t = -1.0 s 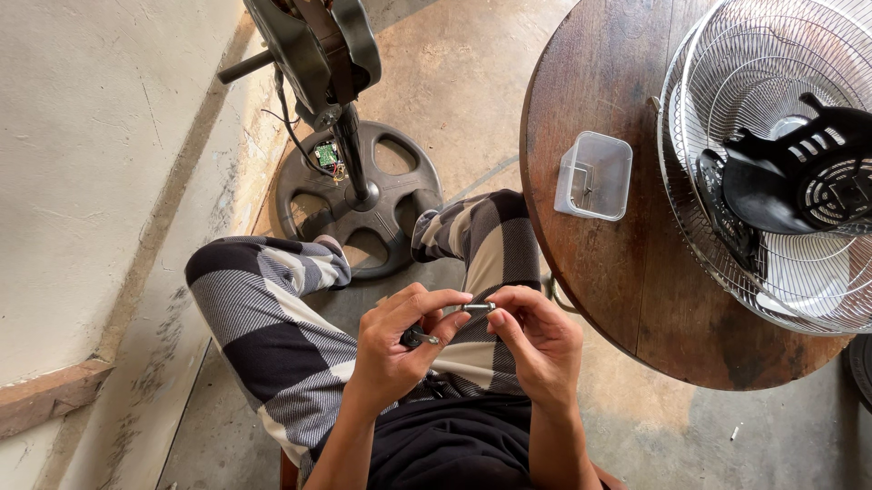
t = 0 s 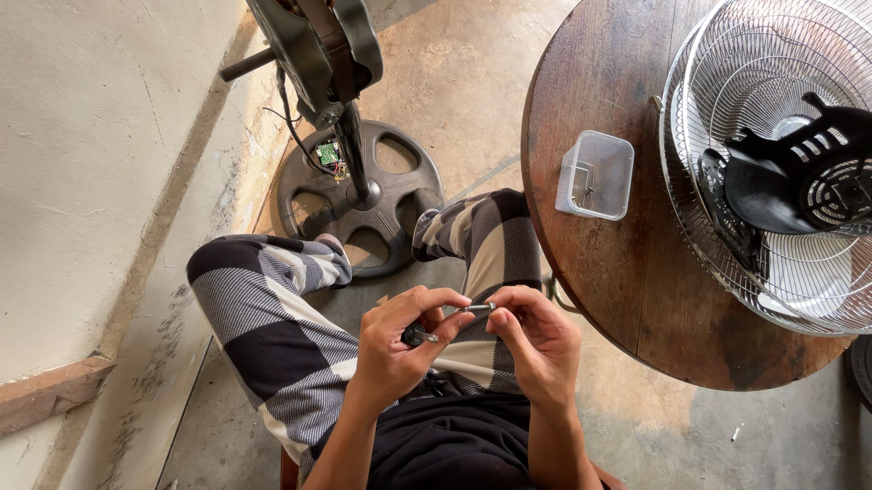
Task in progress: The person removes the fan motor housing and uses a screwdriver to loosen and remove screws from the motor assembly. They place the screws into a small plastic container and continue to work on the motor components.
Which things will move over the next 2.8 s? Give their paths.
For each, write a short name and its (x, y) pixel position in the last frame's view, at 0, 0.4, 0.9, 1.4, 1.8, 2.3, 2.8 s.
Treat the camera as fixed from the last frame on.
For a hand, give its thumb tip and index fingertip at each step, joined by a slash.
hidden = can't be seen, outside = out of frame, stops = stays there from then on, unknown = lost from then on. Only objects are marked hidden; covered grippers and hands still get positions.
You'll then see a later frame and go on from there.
small metal bolt: (478, 308) (475, 305) (476, 308) (477, 308) (477, 308) (484, 307) (498, 299)
black knob with metal tip: (417, 336) (412, 336) (415, 335) (416, 333) (418, 331) (424, 331) (441, 323)
left hand: (469, 321)/(461, 301) (464, 318)/(460, 301) (466, 319)/(461, 299) (468, 321)/(462, 301) (471, 321)/(464, 299) (475, 321)/(469, 299) (486, 311)/(483, 290)
right hand: (495, 315)/(492, 300) (485, 318)/(487, 296) (487, 318)/(489, 298) (488, 318)/(490, 298) (490, 318)/(491, 300) (495, 316)/(496, 298) (509, 306)/(512, 288)

